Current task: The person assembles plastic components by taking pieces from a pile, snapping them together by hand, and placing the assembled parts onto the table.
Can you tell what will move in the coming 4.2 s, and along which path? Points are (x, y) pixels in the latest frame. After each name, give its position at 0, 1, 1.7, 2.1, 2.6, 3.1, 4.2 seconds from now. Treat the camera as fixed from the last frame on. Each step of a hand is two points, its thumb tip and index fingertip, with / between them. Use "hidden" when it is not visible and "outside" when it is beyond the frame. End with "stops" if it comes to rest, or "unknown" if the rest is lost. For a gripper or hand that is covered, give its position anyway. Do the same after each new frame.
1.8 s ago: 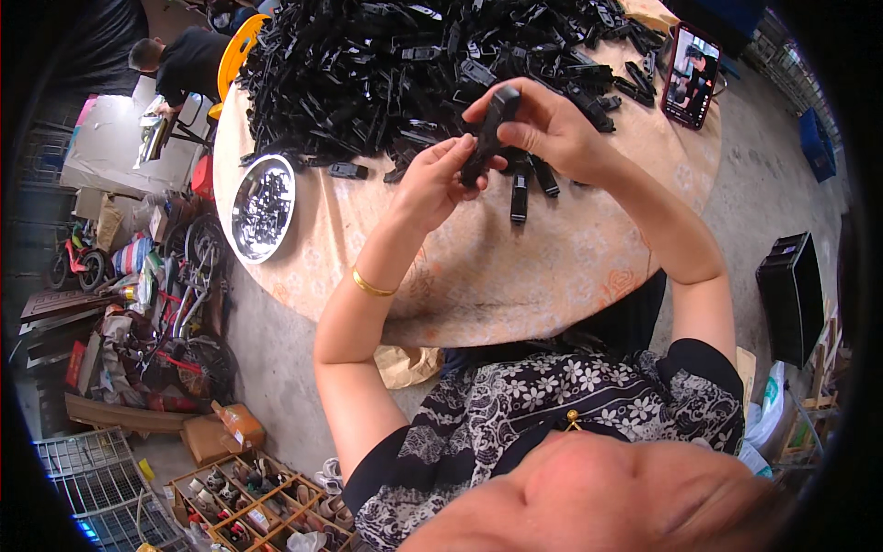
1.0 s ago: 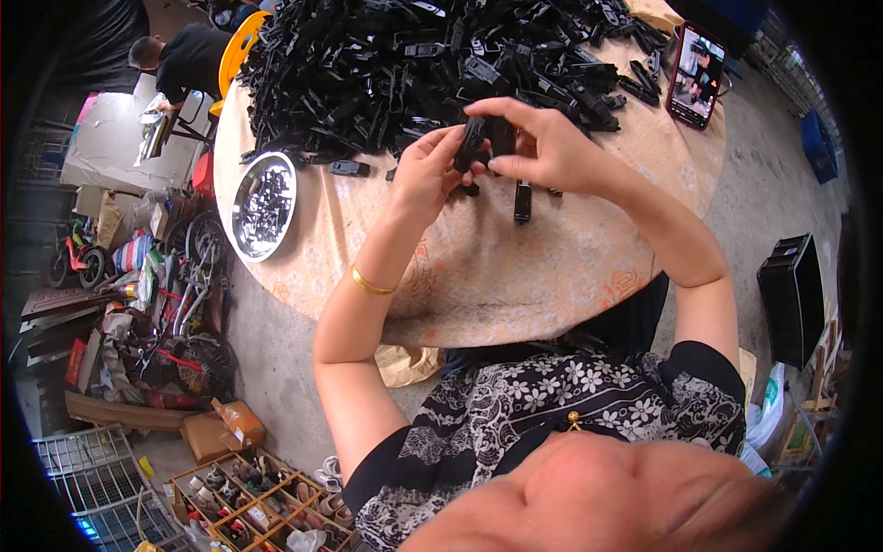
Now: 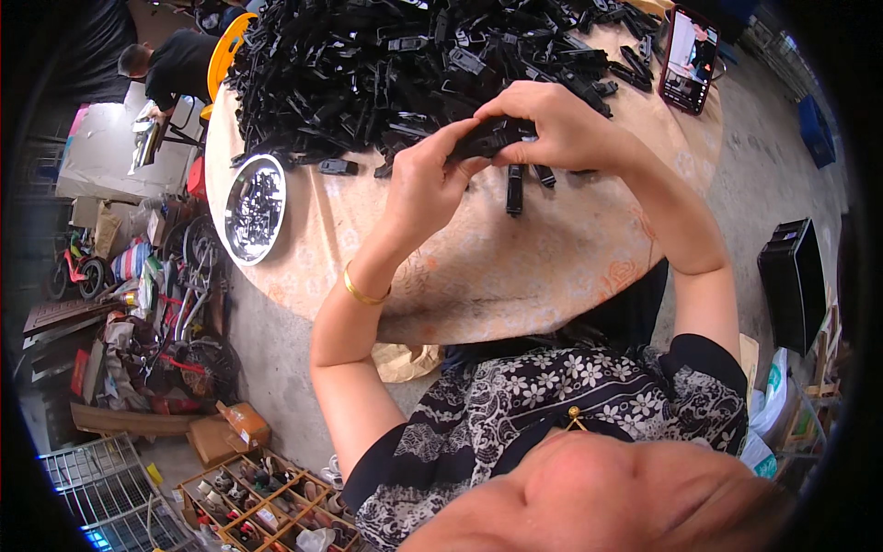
black plastic part: (493, 138) (547, 263) stops
black plastic part: hidden (509, 164) (484, 140) (510, 180) (539, 230) stops
black plastic part: hidden hidden hidden hidden hidden (506, 138) (471, 121)
left hand: (482, 160)/(475, 122) (508, 182)/(492, 167) (478, 154)/(468, 125) (478, 155)/(470, 121) (534, 197)/(547, 177) (516, 150)/(503, 141) (471, 129)/(456, 101)
right hand: (506, 158)/(480, 115) (525, 85)/(517, 57) (492, 157)/(475, 128) (504, 158)/(497, 123) (597, 172)/(588, 152) (532, 103)/(510, 88) (484, 127)/(474, 106)

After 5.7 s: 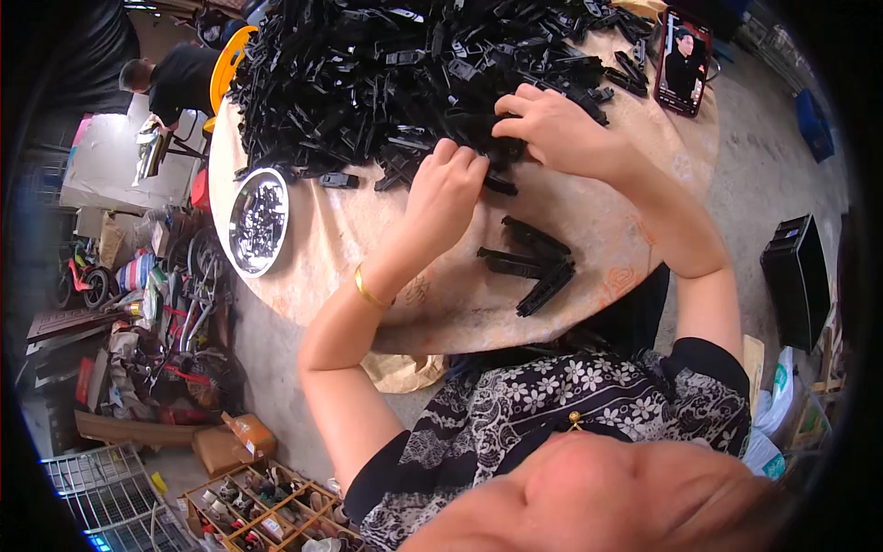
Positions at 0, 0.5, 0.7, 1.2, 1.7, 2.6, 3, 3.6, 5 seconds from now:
black plastic part: (494, 182) (464, 155) (451, 145) (458, 143) (475, 158) (504, 177) (543, 216) stops
left hand: (473, 186)/(486, 159) (454, 138)/(461, 119) (437, 139)/(456, 121) (444, 138)/(462, 131) (447, 139)/(472, 146) (501, 194)/(501, 162) (478, 168)/(501, 141) (514, 159)/(530, 136) (432, 118)/(430, 114)
right hand: (532, 140)/(511, 134) (512, 93)/(498, 90) (521, 91)/(510, 74) (523, 117)/(499, 104) (499, 165)/(475, 143) (511, 137)/(496, 119) (528, 130)/(520, 106) (518, 79)/(515, 69) (510, 114)/(491, 100)

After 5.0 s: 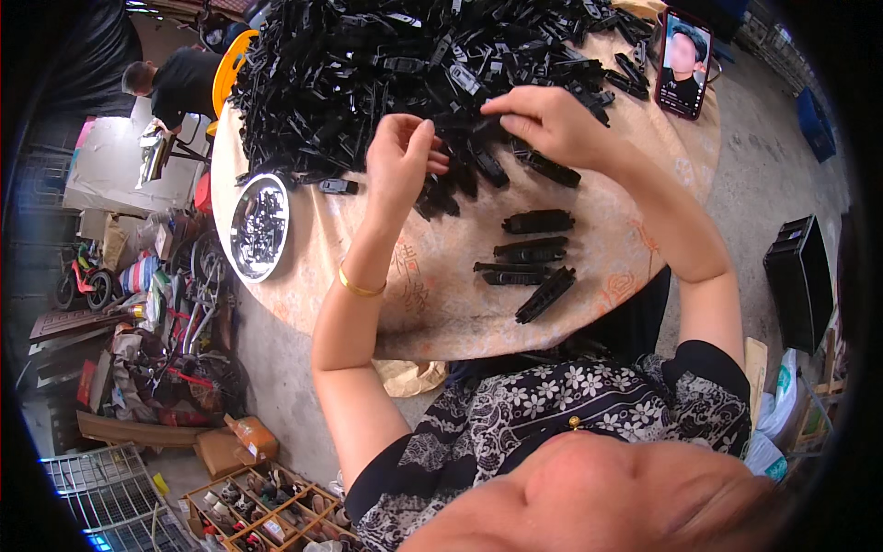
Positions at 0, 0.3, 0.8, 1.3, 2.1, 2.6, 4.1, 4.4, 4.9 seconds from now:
black plastic part: (486, 124) (482, 126) (474, 137) (490, 144) (586, 255) stops
black plastic part: hidden hidden hidden hidden (520, 141) (496, 149) (475, 149) (480, 148) (488, 154)
left hand: (429, 124)/(427, 119) (432, 139)/(427, 116) (466, 148)/(455, 121) (478, 163)/(471, 130) (388, 133)/(386, 109) (398, 145)/(405, 132) (471, 162)/(462, 122) (473, 170)/(466, 118) (477, 177)/(475, 142)
right hand: (507, 118)/(488, 105) (502, 122)/(486, 105) (491, 135)/(478, 116) (496, 167)/(490, 130) (510, 155)/(498, 121) (492, 167)/(492, 141) (496, 160)/(481, 132) (492, 161)/(480, 112) (501, 169)/(491, 134)

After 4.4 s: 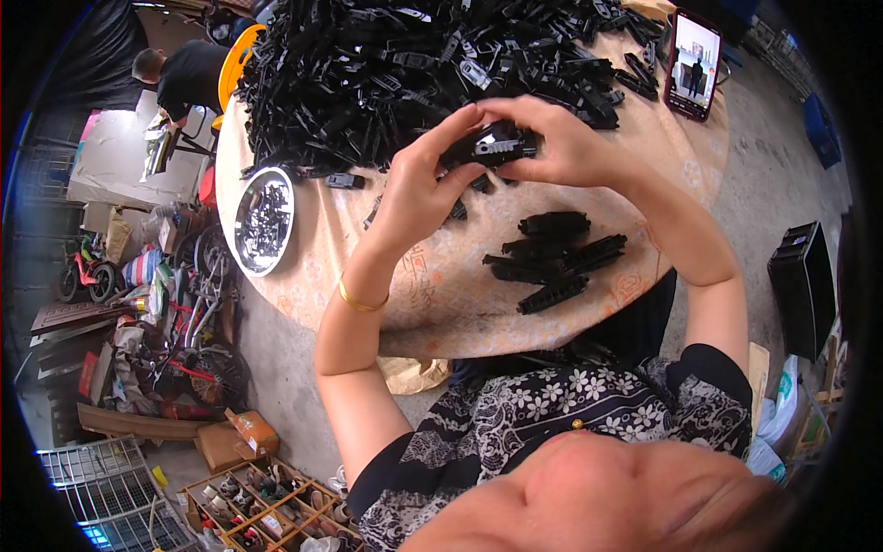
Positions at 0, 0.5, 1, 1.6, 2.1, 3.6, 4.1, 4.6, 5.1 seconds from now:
black plastic part: (490, 145) (499, 152) (605, 237) stops
black plastic part: hidden hidden hidden (526, 111) (484, 155) (527, 256) stops
black plastic part: hidden hidden hidden hidden hidden (467, 221) (479, 161) (482, 148) (482, 145)
left hand: (482, 167)/(476, 114) (486, 174)/(484, 139) (441, 178)/(454, 164) (441, 184)/(443, 148) (459, 163)/(461, 146) (466, 236)/(482, 197) (465, 176)/(458, 165) (499, 165)/(474, 132) (479, 152)/(463, 126)
right hand: (501, 159)/(490, 109) (511, 167)/(500, 132) (541, 136)/(532, 125) (534, 126)/(510, 90) (507, 167)/(486, 142) (565, 93)/(562, 77) (550, 94)/(547, 75) (496, 146)/(477, 127) (493, 163)/(486, 129)

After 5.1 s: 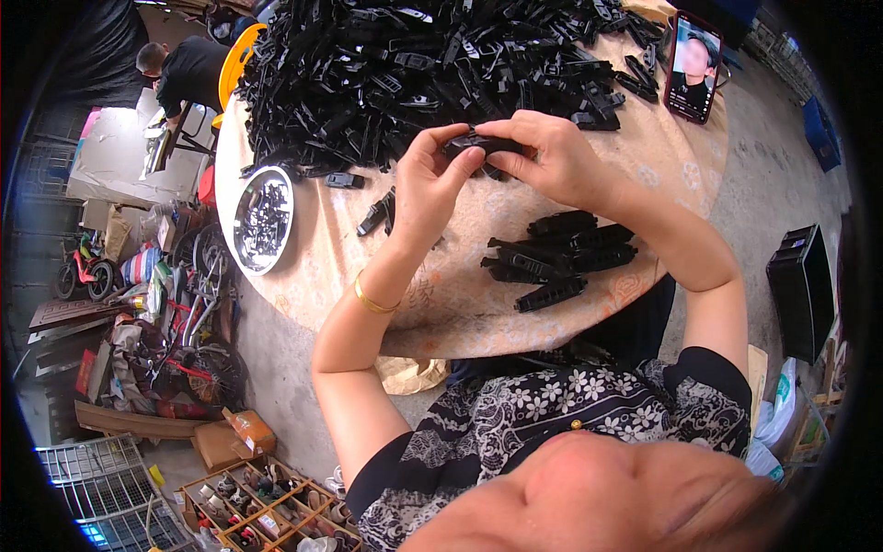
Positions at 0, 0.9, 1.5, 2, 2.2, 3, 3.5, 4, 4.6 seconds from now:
black plastic part: (483, 145) (546, 216) (546, 216) (546, 216) (546, 216) (546, 216) (546, 216) (546, 216) hidden
black plastic part: hidden hidden (493, 90) (483, 135) (480, 133) (487, 130) (500, 138) (524, 203) (534, 296)
left hand: (479, 152)/(464, 126) (535, 197)/(530, 186) (495, 105)/(481, 89) (473, 135)/(481, 119) (486, 143)/(487, 124) (500, 150)/(481, 117) (487, 148)/(478, 120) (516, 220)/(517, 185) (432, 224)/(399, 172)
right hand: (494, 163)/(487, 129) (560, 92)/(558, 73) (548, 63)/(547, 50) (590, 102)/(582, 70) (550, 80)/(535, 51) (497, 132)/(510, 118) (507, 162)/(489, 116) (563, 120)/(555, 97) (539, 151)/(519, 130)

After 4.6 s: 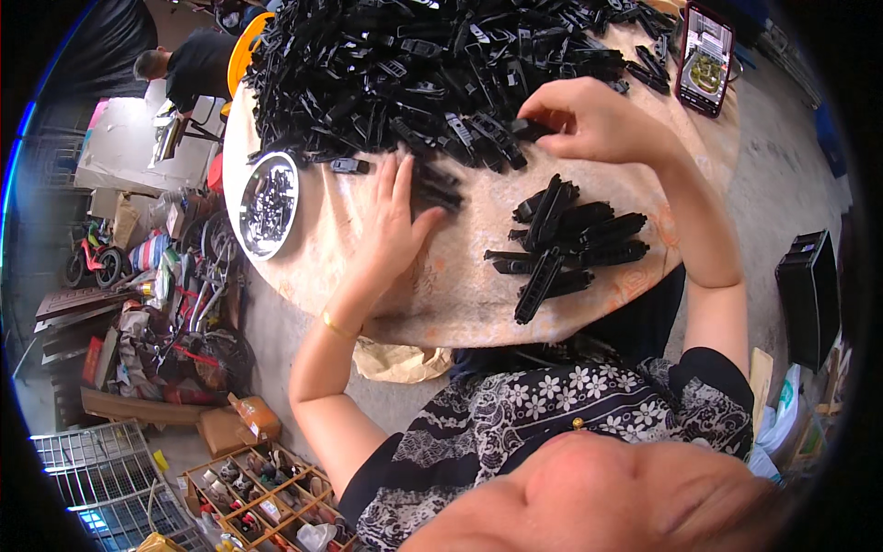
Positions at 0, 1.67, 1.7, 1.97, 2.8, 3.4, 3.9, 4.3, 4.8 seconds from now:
black plastic part: (531, 130) (501, 159) (502, 157) (501, 159) (592, 282) stops
black plastic part: hidden hidden hidden hidden (598, 56) (502, 87) (511, 98) (509, 104) (522, 105)
left hand: (439, 211)/(406, 158) (494, 173)/(489, 127) (493, 176)/(491, 130) (493, 178)/(494, 138) (592, 118)/(573, 66) (500, 102)/(500, 85) (496, 107)/(488, 82) (494, 104)/(489, 86) (505, 120)/(501, 85)
right hand: (548, 138)/(528, 117) (517, 178)/(497, 132) (518, 183)/(500, 138) (518, 177)/(509, 146) (613, 64)/(615, 48) (519, 101)/(512, 76) (527, 111)/(514, 81) (529, 121)/(510, 97) (533, 135)/(517, 97)

